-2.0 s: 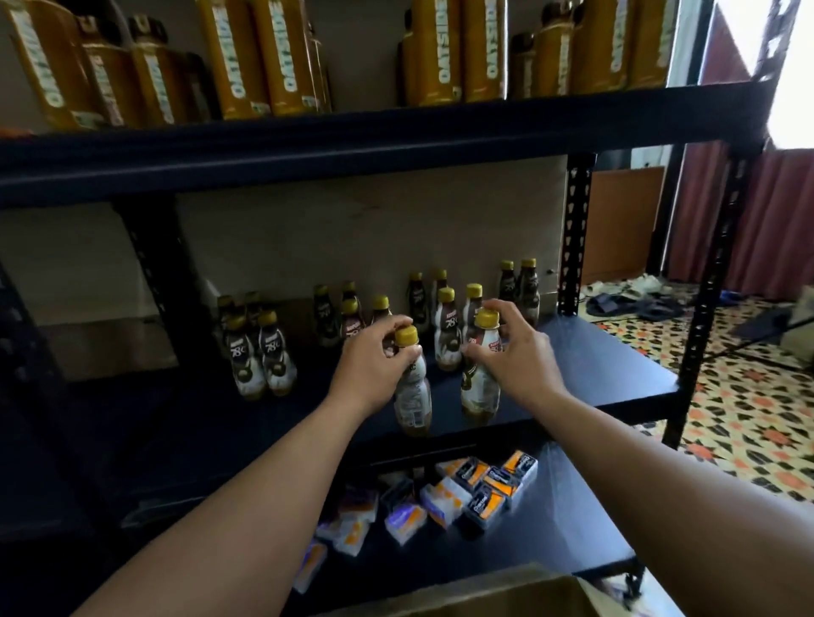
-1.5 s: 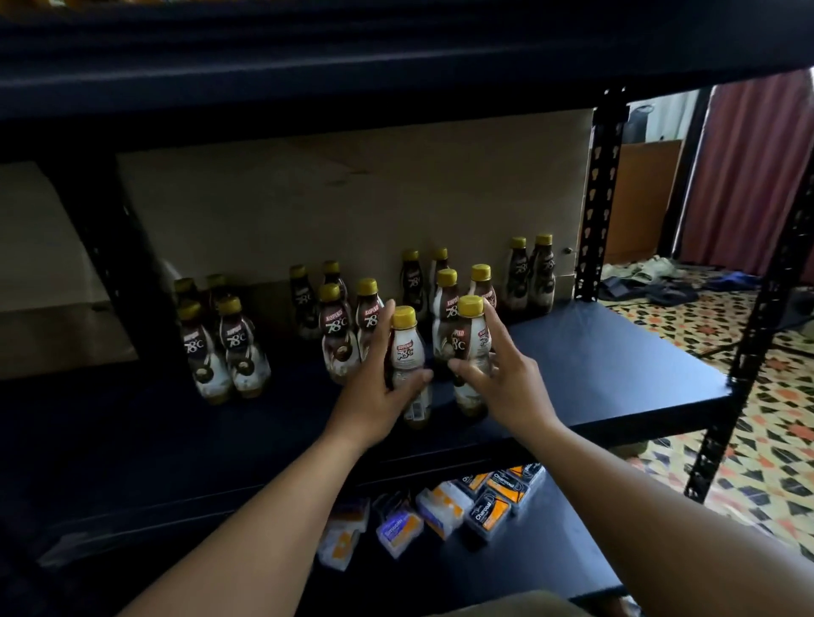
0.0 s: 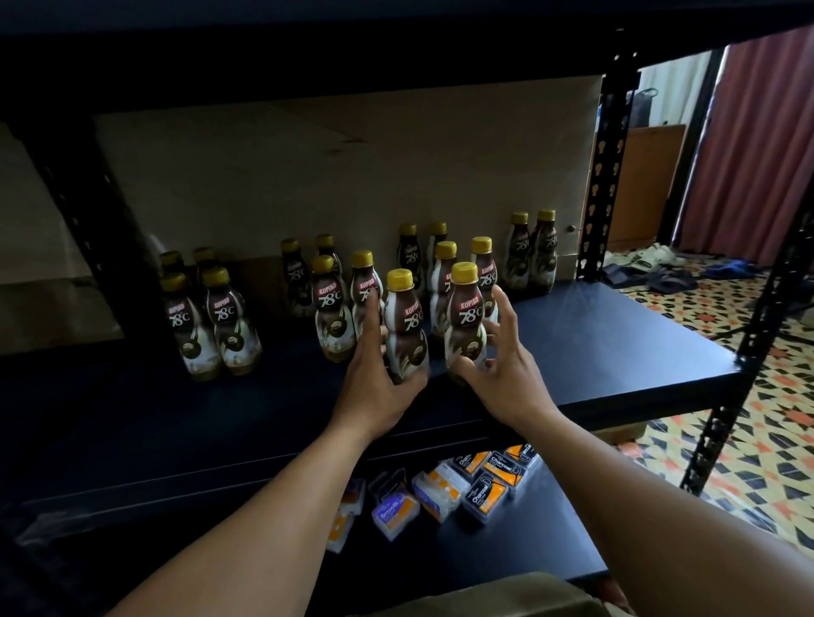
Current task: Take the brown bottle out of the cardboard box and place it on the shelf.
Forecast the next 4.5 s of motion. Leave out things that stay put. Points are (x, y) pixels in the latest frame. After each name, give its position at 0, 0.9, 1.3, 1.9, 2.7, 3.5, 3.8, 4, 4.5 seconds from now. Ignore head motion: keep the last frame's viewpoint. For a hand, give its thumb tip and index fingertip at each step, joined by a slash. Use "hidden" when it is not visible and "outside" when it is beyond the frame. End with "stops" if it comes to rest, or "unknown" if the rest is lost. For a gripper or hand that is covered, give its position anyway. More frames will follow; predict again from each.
brown coffee bottle with yellow cap: (406, 328) (418, 328) (463, 321) (570, 289) (596, 277) stops
brown coffee bottle with yellow cap: (466, 323) (460, 323) (507, 317) (608, 285) (631, 273) stops
left hand: (430, 369)/(373, 286) (435, 375)/(399, 294) (472, 368)/(437, 289) (576, 328)/(546, 259) (592, 321)/(574, 248) stops
right hand: (450, 359)/(496, 284) (446, 367)/(481, 287) (484, 359)/(517, 279) (580, 325)/(613, 254) (607, 316)/(639, 245) stops

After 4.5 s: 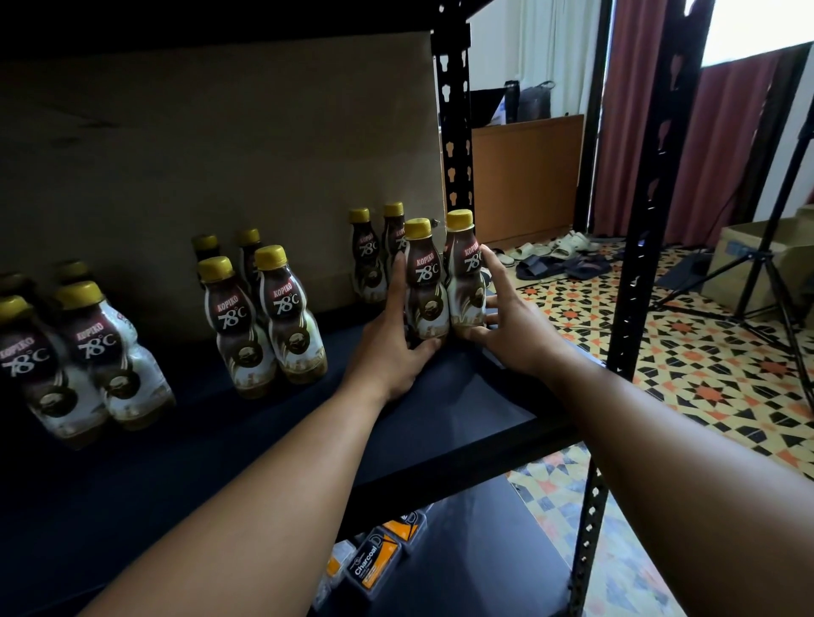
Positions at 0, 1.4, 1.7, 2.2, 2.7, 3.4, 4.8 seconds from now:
left hand: (443, 336)/(398, 251) outside/(290, 616) outside outside outside outside outside
right hand: (464, 330)/(482, 238) outside/(440, 577) outside outside outside outside outside

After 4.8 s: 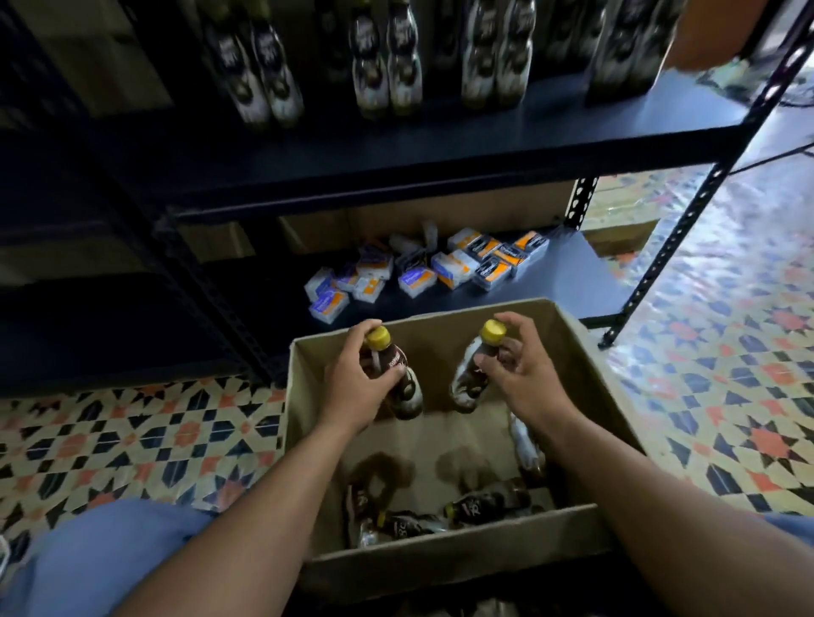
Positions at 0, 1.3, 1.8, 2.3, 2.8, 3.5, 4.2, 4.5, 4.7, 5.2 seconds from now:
brown coffee bottle with yellow cap: (396, 375) (412, 68) (401, 75) (329, 76) (241, 93) (174, 102) (165, 103) (172, 102) stops
brown coffee bottle with yellow cap: (474, 368) (474, 65) (445, 66) (373, 76) (290, 92) (224, 98) stops
left hand: (404, 369)/(384, 326) (423, 66)/outside (420, 124)/(385, 58) (359, 125)/(299, 28) (279, 144)/(204, 50) (212, 152)/(128, 77) stops
right hand: (480, 361)/(490, 321) (467, 47)/outside (435, 118)/(465, 23) (369, 128)/(384, 27) (289, 139)/(294, 42) (221, 143)/(243, 55) (217, 149)/(226, 65) (225, 147)/(229, 61) (225, 148)/(229, 62) (223, 148)/(232, 68)

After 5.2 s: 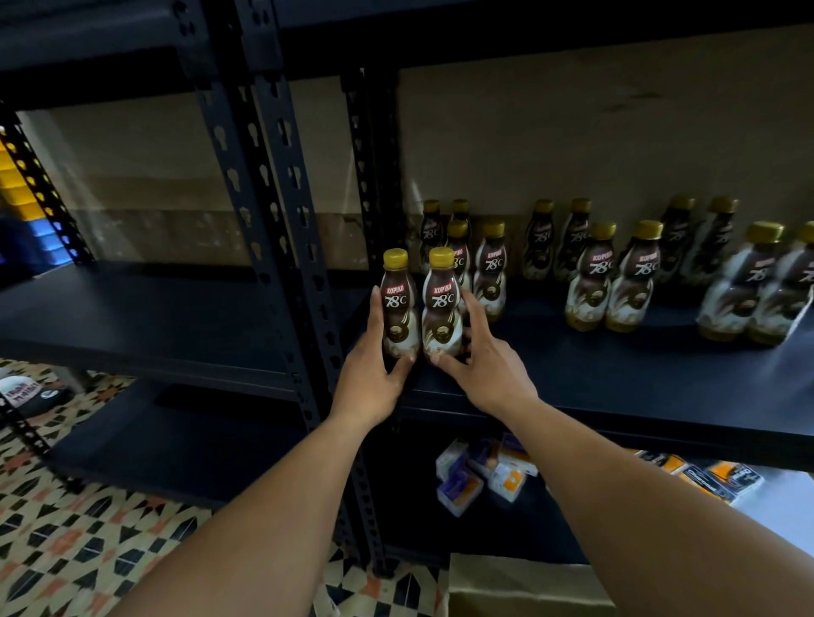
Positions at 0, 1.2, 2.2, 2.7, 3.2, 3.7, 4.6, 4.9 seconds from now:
brown coffee bottle with yellow cap: hidden hidden outside outside outside outside (603, 362) (561, 337)
brown coffee bottle with yellow cap: hidden hidden outside outside outside outside (737, 371) (648, 341)
left hand: (416, 354)/(373, 286) (424, 386)/(368, 321) outside outside outside outside (569, 334)/(585, 243) (548, 321)/(552, 253)
right hand: (433, 352)/(467, 283) (453, 373)/(496, 309) outside outside outside outside (658, 345)/(744, 231) (600, 328)/(652, 253)

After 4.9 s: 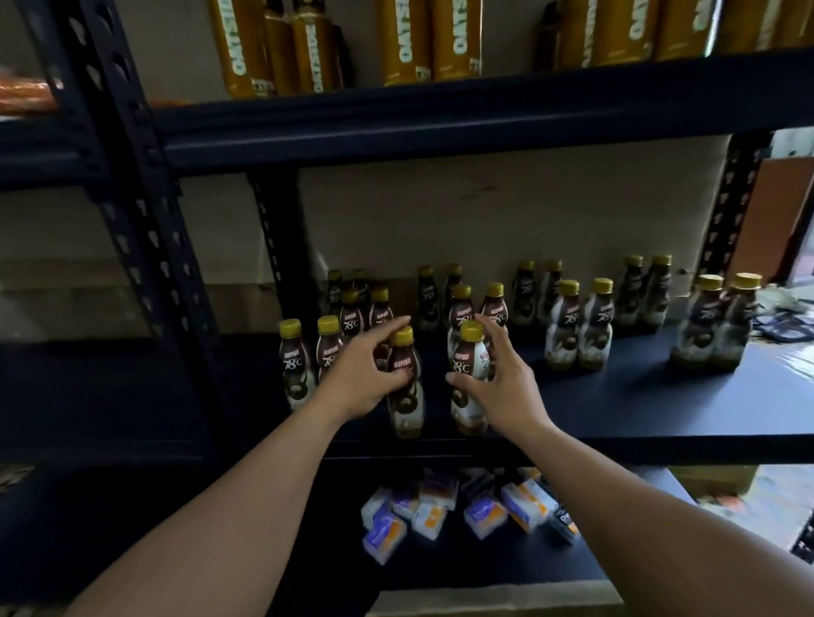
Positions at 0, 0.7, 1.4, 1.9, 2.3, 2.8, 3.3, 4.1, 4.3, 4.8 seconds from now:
brown coffee bottle with yellow cap: (406, 383) (408, 362) (406, 361) (407, 360) (406, 360) (407, 359) stops
brown coffee bottle with yellow cap: (469, 379) (446, 359) (448, 358) (444, 357) (444, 357) (445, 357) (444, 357) (446, 355) stops
left hand: (410, 370)/(409, 316) (425, 390)/(395, 346) (422, 396)/(412, 364) (425, 397)/(410, 365) (428, 395)/(407, 356) (426, 395)/(392, 336) stops
right hand: (447, 372)/(475, 313) (433, 389)/(457, 338) (428, 393)/(464, 336) (435, 394)/(455, 342) (434, 396)/(455, 337) (435, 395)/(459, 329) stops

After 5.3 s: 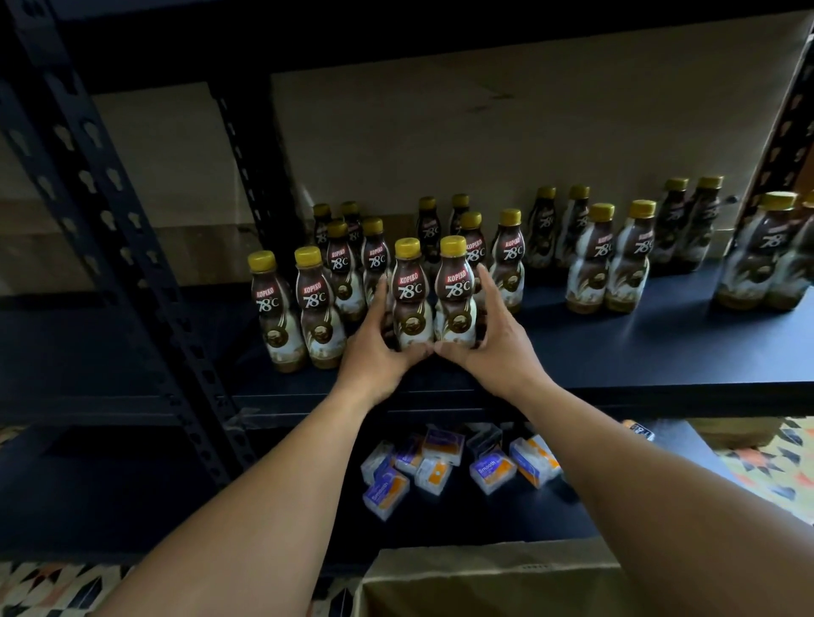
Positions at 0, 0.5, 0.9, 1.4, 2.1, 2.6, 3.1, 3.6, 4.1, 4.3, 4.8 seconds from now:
brown coffee bottle with yellow cap: hidden hidden outside outside outside outside outside (693, 410) (618, 288) (607, 279) (605, 269)
brown coffee bottle with yellow cap: hidden outside outside outside outside outside outside (704, 369) (635, 304) (609, 293) (604, 288)
left hand: (434, 346)/(382, 275) (448, 462)/(441, 436) outside outside outside outside outside/(502, 547) (577, 368)/(560, 246) (563, 315)/(549, 230) (571, 305)/(531, 241) (571, 331)/(538, 266)
right hand: (437, 343)/(481, 263) (514, 472)/(512, 444) outside outside outside outside outside/(665, 526) (665, 364)/(721, 241) (608, 311)/(646, 230) (588, 302)/(621, 243) (586, 329)/(621, 258)

